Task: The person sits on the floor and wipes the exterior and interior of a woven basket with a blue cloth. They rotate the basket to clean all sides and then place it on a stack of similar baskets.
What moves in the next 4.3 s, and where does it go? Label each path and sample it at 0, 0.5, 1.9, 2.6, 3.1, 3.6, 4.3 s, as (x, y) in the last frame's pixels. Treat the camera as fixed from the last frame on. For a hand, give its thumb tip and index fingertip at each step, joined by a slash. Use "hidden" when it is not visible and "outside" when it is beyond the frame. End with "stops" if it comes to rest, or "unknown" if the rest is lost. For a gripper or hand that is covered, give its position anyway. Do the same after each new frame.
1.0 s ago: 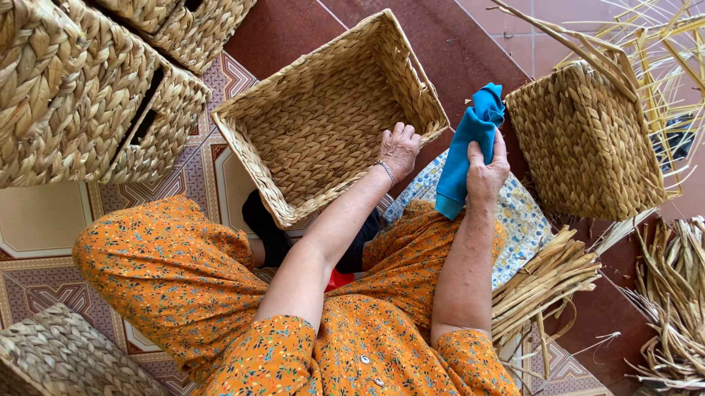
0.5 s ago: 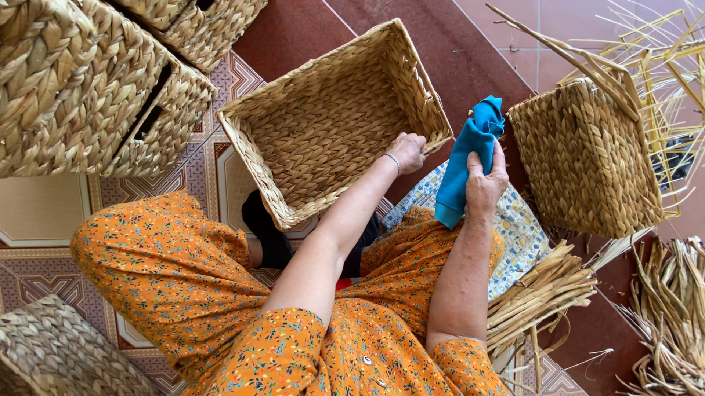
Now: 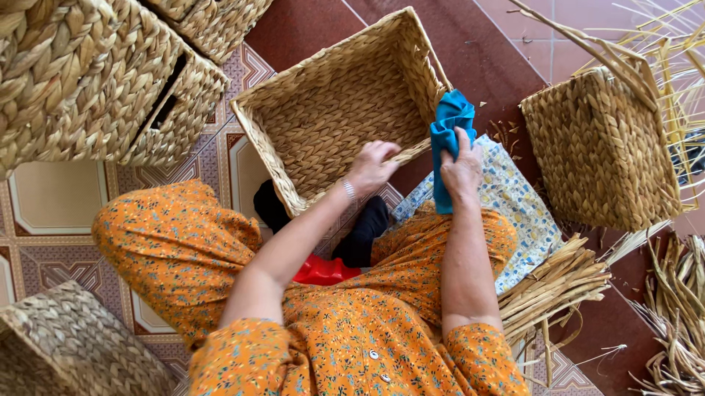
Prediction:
blue cloth: (449, 141) (352, 180) (303, 143) (316, 169) (339, 165) (388, 88) (388, 83)
left hand: (396, 163)/(396, 153) (286, 169)/(248, 159) (270, 153)/(258, 149) stops
right hand: (444, 151)/(460, 126) (362, 200)/(357, 179) (324, 160)/(310, 143) (330, 174)/(312, 172) (349, 165)/(338, 163) (386, 84)/(396, 74) (399, 105)/(393, 87)

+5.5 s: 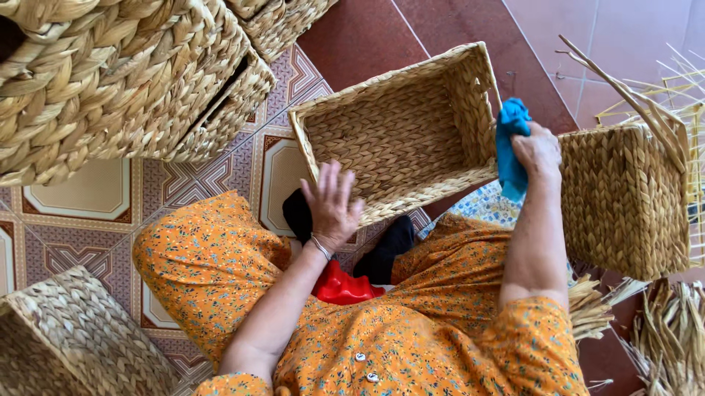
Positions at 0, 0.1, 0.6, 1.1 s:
rectangular woven basket: (397, 134) (395, 131) (438, 156) (430, 171)
blue cloth: (511, 145) (518, 166) (565, 179) (517, 170)
left hand: (358, 200)/(341, 172) (372, 229)/(361, 198) (405, 218)/(389, 213) (346, 166)/(345, 172)
right hand: (515, 136)/(519, 125) (520, 158)/(526, 148) (571, 175)/(583, 165) (516, 167)/(540, 149)

